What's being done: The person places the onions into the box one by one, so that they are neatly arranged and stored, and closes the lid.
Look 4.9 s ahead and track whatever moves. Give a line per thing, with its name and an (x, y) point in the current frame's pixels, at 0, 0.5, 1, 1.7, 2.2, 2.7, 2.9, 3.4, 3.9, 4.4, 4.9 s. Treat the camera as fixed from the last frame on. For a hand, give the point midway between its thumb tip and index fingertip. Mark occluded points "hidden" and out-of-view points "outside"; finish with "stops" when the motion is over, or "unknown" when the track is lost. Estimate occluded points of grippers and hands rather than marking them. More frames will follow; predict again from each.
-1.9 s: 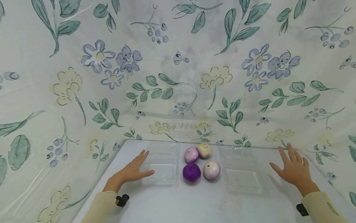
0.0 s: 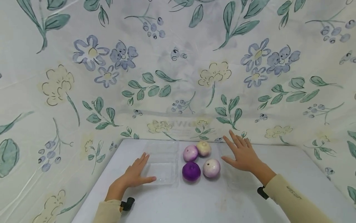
dark purple onion: (191, 172) (191, 172) (191, 172) (191, 172) (189, 173) (188, 178) (187, 179) (187, 174) (183, 164) (172, 158) (162, 162)
right hand: (214, 147) (199, 150) (183, 157) (171, 169) (174, 172) (173, 177) (172, 180) (172, 174) (167, 164) (157, 158) (150, 161)

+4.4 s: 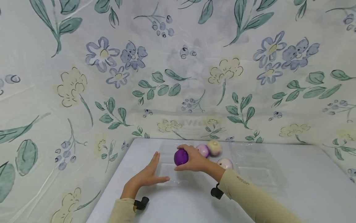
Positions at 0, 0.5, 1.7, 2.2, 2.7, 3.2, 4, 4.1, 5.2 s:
dark purple onion: (182, 158) (173, 162) (166, 167) stops
right hand: (167, 158) (160, 161) (155, 166) (155, 166) (155, 166) (158, 164) (164, 156) (166, 154) (183, 146)

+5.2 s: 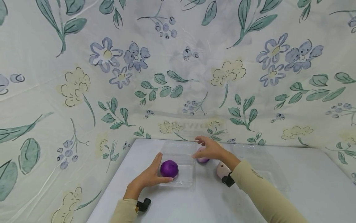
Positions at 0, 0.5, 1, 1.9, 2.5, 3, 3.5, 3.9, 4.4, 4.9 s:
right hand: (185, 147) (189, 146) (190, 149) (187, 158) (187, 160) (187, 160) (189, 159) (191, 156) unknown

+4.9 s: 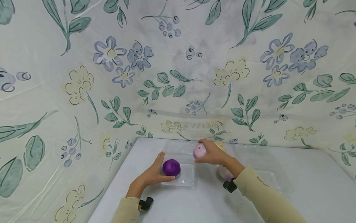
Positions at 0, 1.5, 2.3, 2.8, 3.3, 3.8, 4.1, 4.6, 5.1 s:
pale pink-purple onion: (200, 152) (187, 164) (185, 168) stops
right hand: (187, 150) (174, 164) (172, 168) (171, 167) (173, 165) (177, 157) (179, 156) (184, 148) (186, 147)

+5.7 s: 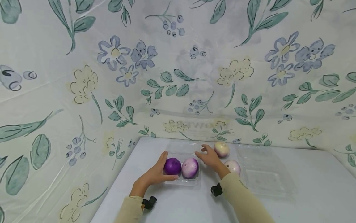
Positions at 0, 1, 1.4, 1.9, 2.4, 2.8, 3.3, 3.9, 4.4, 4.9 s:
dark purple onion: (172, 167) (172, 167) (172, 167) (172, 167) (172, 167) (172, 167) (172, 167) (175, 163) (176, 163) (178, 163)
pale pink-purple onion: (190, 168) (190, 168) (190, 168) (190, 168) (190, 168) (190, 168) (190, 168) (192, 163) (194, 162) (196, 162)
right hand: (189, 148) (189, 149) (189, 150) (190, 150) (191, 152) (191, 154) (192, 154) (194, 155) (195, 160) (195, 165)

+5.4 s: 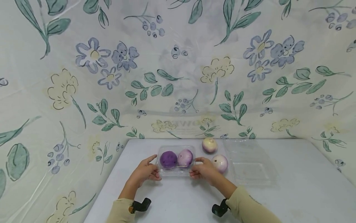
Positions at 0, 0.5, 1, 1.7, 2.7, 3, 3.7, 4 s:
left hand: (148, 160) (145, 155) (157, 154) (156, 147) unknown
right hand: (183, 163) (185, 156) (175, 153) (176, 148) (233, 148) (240, 149) (250, 152) (251, 154)

